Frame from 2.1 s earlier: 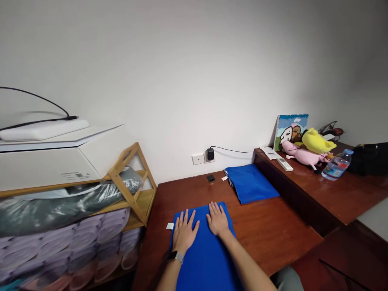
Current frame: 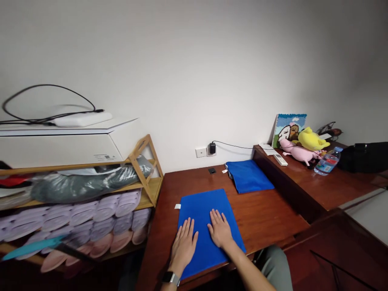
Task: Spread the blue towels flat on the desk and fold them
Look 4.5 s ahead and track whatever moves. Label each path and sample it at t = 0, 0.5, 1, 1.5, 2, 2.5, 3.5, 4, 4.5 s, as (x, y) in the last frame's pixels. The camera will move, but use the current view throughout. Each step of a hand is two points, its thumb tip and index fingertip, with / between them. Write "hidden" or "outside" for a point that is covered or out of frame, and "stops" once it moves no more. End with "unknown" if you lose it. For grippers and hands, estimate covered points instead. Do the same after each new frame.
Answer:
left hand: (196, 232)/(194, 219) (201, 230)/(202, 218) (188, 238)/(187, 226) (200, 250)/(198, 234) (196, 234)/(195, 222) (185, 230)/(182, 218) (187, 220)/(186, 209) (188, 244)/(185, 230) (200, 207)/(201, 198)
right hand: (209, 223)/(210, 211) (211, 221)/(211, 210) (230, 223)/(232, 212) (222, 234)/(223, 221) (216, 221)/(215, 209) (228, 212)/(231, 203) (228, 205)/(228, 197) (224, 226)/(226, 214) (205, 203)/(205, 194)

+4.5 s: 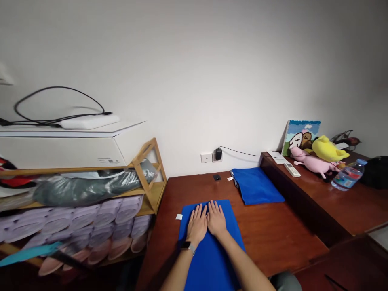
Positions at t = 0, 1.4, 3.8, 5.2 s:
blue towel with white tag: (210, 244) (210, 244) (240, 226) (256, 182)
left hand: (204, 218)/(205, 208) (202, 225)/(203, 213) (224, 201)/(220, 204) (213, 200)/(213, 201)
right hand: (209, 215)/(210, 205) (213, 219)/(213, 208) (260, 193)/(262, 199) (260, 201)/(255, 187)

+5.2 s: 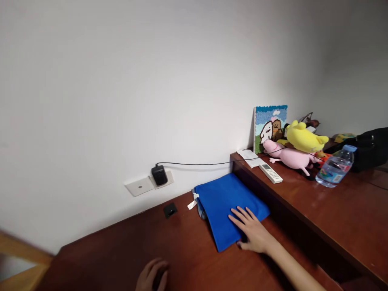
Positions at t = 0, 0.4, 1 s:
blue towel with white tag: (230, 206) (230, 198) (231, 220)
right hand: (240, 234)/(229, 213) (239, 215)/(229, 202) (240, 238)/(228, 221)

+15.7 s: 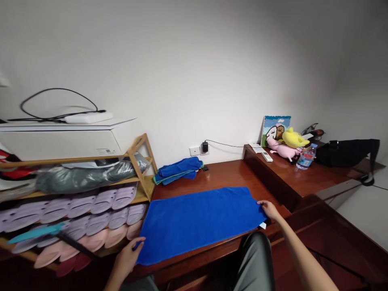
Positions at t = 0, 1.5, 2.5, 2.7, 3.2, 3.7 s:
left hand: (141, 240)/(143, 239) (163, 211)/(160, 204) (156, 213)/(154, 204) (157, 212)/(153, 204) (166, 210)/(163, 201) (163, 210)/(161, 202)
right hand: (262, 206)/(257, 203) (217, 195)/(216, 187) (246, 188)/(248, 183) (246, 189)/(248, 183) (198, 200)/(198, 193) (244, 188)/(246, 183)

